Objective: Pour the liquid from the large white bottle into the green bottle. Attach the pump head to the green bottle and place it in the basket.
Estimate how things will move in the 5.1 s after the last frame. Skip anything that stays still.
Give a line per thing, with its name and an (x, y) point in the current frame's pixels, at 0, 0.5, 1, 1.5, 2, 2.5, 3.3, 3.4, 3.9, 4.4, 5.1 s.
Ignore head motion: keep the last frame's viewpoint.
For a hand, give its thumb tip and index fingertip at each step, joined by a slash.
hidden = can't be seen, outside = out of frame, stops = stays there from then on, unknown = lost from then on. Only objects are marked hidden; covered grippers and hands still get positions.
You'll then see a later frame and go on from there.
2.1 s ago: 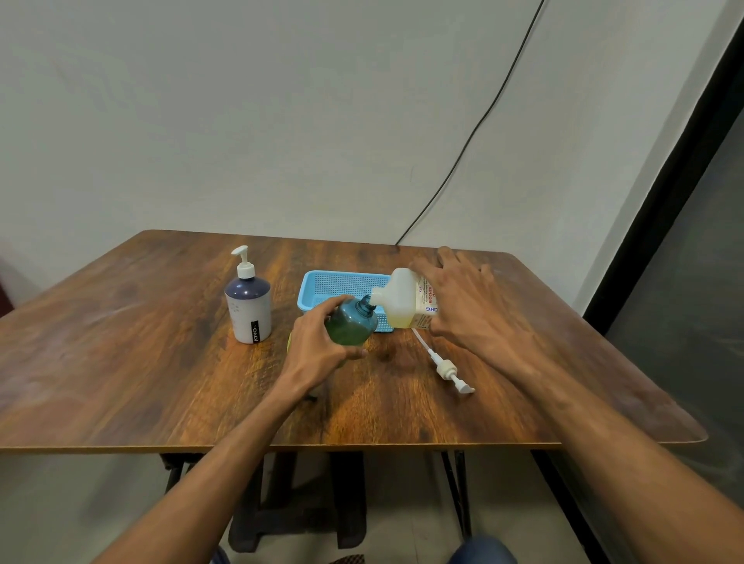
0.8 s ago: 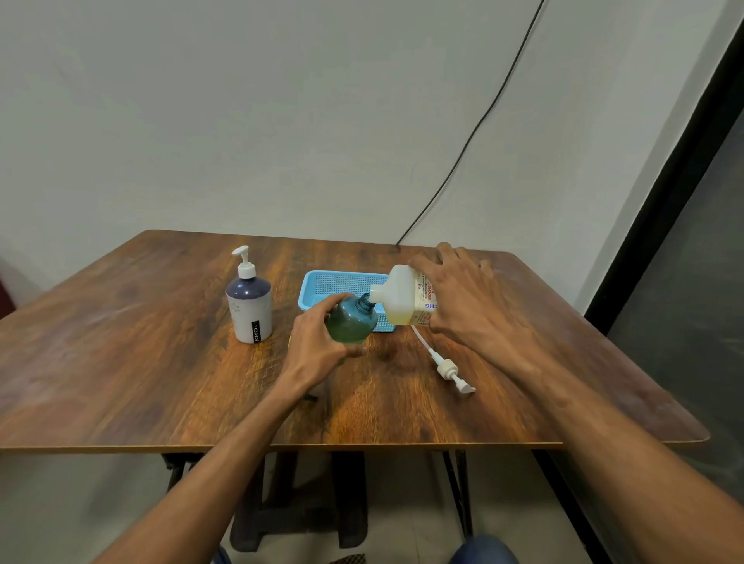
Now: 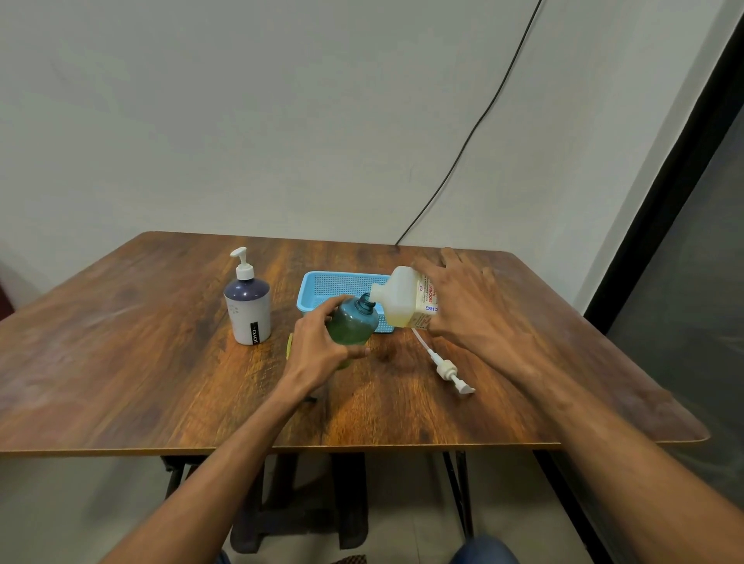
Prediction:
green bottle: (352, 321) (343, 339) (339, 350) stops
large white bottle: (416, 298) (421, 324) (413, 342) (421, 345) stops
dark grey pump head: hidden hidden hidden hidden (295, 380) (302, 380) (293, 228) (301, 232) (337, 288) (342, 309) (340, 312)
left hand: (370, 351)/(348, 296) (367, 355)/(333, 310) (362, 367)/(332, 323) (360, 375)/(326, 316) (271, 376)/(292, 340) (292, 381)/(312, 361) (298, 240)/(296, 232) (308, 243)/(305, 235) (348, 301)/(337, 287) (345, 321)/(346, 303) (345, 324)/(340, 299)
right hand: (416, 319)/(412, 263) (395, 348)/(429, 297) (390, 357)/(425, 316) (396, 364)/(436, 315) (351, 365)/(369, 336) (314, 378)/(345, 335) stops

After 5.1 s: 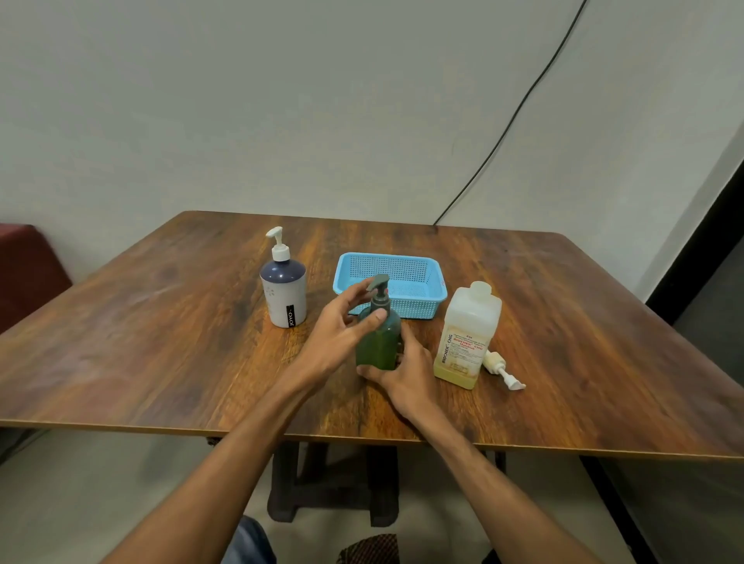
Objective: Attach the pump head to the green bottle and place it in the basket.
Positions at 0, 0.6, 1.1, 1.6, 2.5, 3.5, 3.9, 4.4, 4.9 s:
green bottle: (380, 342) (383, 340) (384, 339) (383, 338) (382, 338) (356, 280) (361, 250) (369, 267) (365, 269)
dark grey pump head: (380, 298) (382, 295) (382, 295) (383, 295) (381, 295) (356, 235) (362, 208) (371, 233) (367, 241)
left hand: (385, 311)/(379, 283) (393, 305)/(377, 288) (385, 304)/(378, 291) (380, 303)/(378, 286) (386, 306)/(377, 287) (376, 286)/(350, 250) (378, 252)/(352, 224) (382, 269)/(361, 246) (379, 277)/(350, 244)
right hand: (355, 365)/(387, 316) (357, 366)/(387, 316) (356, 366)/(385, 318) (355, 367)/(384, 318) (355, 366)/(384, 317) (378, 349)/(387, 307) (370, 355)/(374, 320) (368, 345)/(370, 316) (361, 348)/(360, 319)

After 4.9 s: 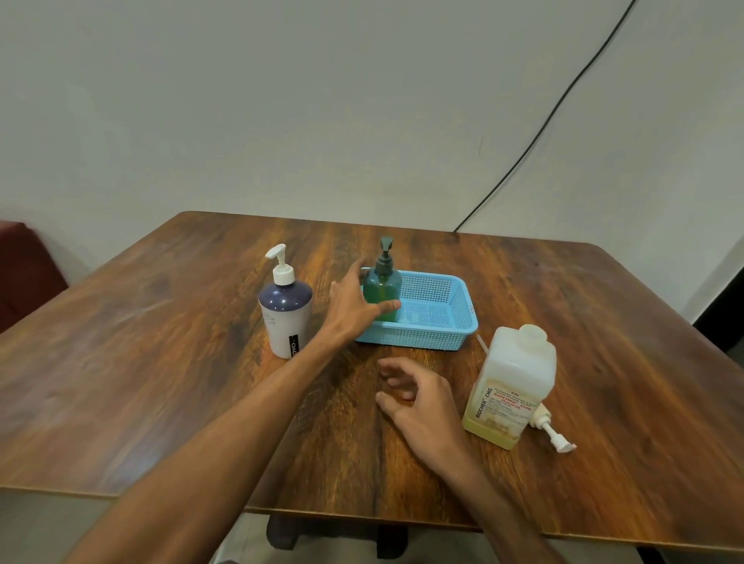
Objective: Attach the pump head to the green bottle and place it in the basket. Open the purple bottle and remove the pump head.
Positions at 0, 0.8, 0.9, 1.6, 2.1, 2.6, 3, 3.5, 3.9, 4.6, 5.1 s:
purple bottle with white label: (286, 317) (286, 317) (289, 319) (335, 353) (375, 378) stops
white pump head: (282, 270) (282, 270) (284, 271) (334, 303) (380, 333) (385, 329) (383, 330) (384, 330) (370, 307) (266, 293) (294, 387)
left hand: (398, 303)/(365, 261) (295, 322)/(249, 287) (305, 322)/(257, 275) (351, 361)/(327, 309) (395, 380)/(368, 321) (398, 349)/(375, 324) (391, 342)/(387, 321) (390, 344)/(388, 317) (396, 325)/(369, 298) (288, 306)/(263, 281) (310, 387)/(305, 374)
right hand: (377, 393)/(377, 358) (319, 347)/(324, 316) (316, 342)/(321, 310) (333, 375)/(359, 319) (362, 412)/(392, 344) (361, 412)/(397, 345) (360, 411)/(395, 347) (360, 413)/(393, 351) (357, 413)/(396, 351) (361, 413)/(396, 355) (361, 411)/(401, 351)

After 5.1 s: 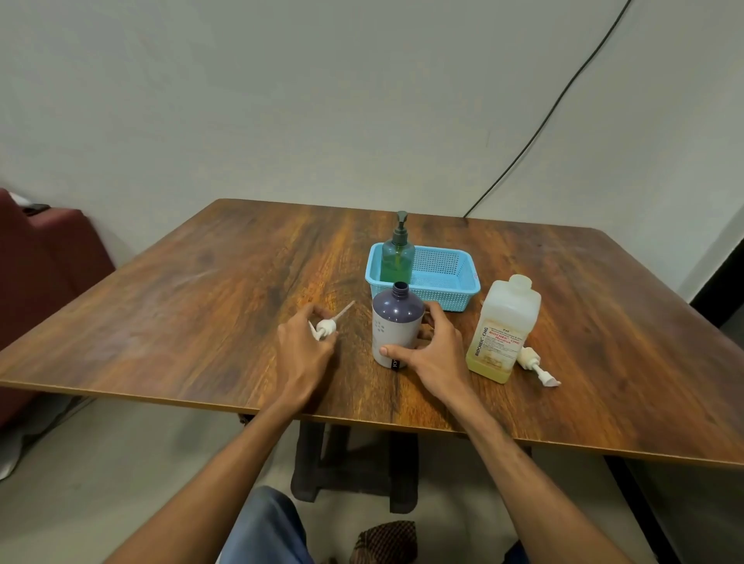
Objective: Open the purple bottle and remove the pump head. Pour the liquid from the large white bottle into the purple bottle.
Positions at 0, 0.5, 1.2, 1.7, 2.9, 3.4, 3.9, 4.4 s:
large white bottle: (503, 329) (503, 329) (503, 329) (500, 327) (474, 254) (477, 251) (480, 249) (481, 245)
purple bottle with white label: (396, 327) (397, 327) (399, 322) (409, 320) (407, 287) stops
left hand: (338, 330)/(335, 318) (348, 342)/(335, 329) (435, 349)/(374, 285) (441, 337)/(400, 293) (431, 314)/(399, 263) stops
right hand: (381, 346)/(414, 302) (379, 348)/(417, 300) (493, 327)/(536, 317) (475, 335)/(521, 297) (486, 281)/(483, 221) (495, 277)/(484, 218) stops

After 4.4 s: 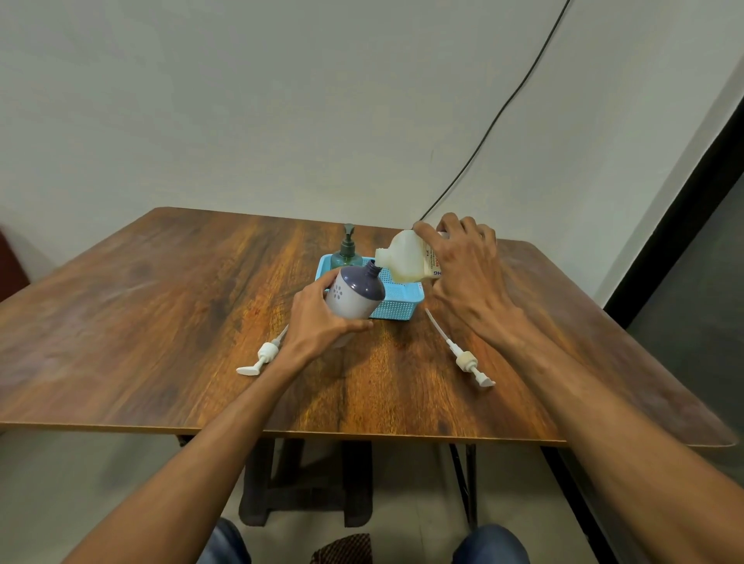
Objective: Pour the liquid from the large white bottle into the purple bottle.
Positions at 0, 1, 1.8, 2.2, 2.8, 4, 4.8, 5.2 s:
left hand: (373, 323)/(346, 272) (376, 321)/(349, 269) (379, 324)/(352, 273) (379, 325)/(351, 275) (381, 329)/(355, 278) stops
right hand: (436, 281)/(422, 226) (446, 280)/(428, 225) (451, 277)/(430, 225) (453, 280)/(428, 226) (446, 282)/(428, 232) (453, 281)/(430, 232) (456, 276)/(430, 229) (455, 275)/(430, 231)

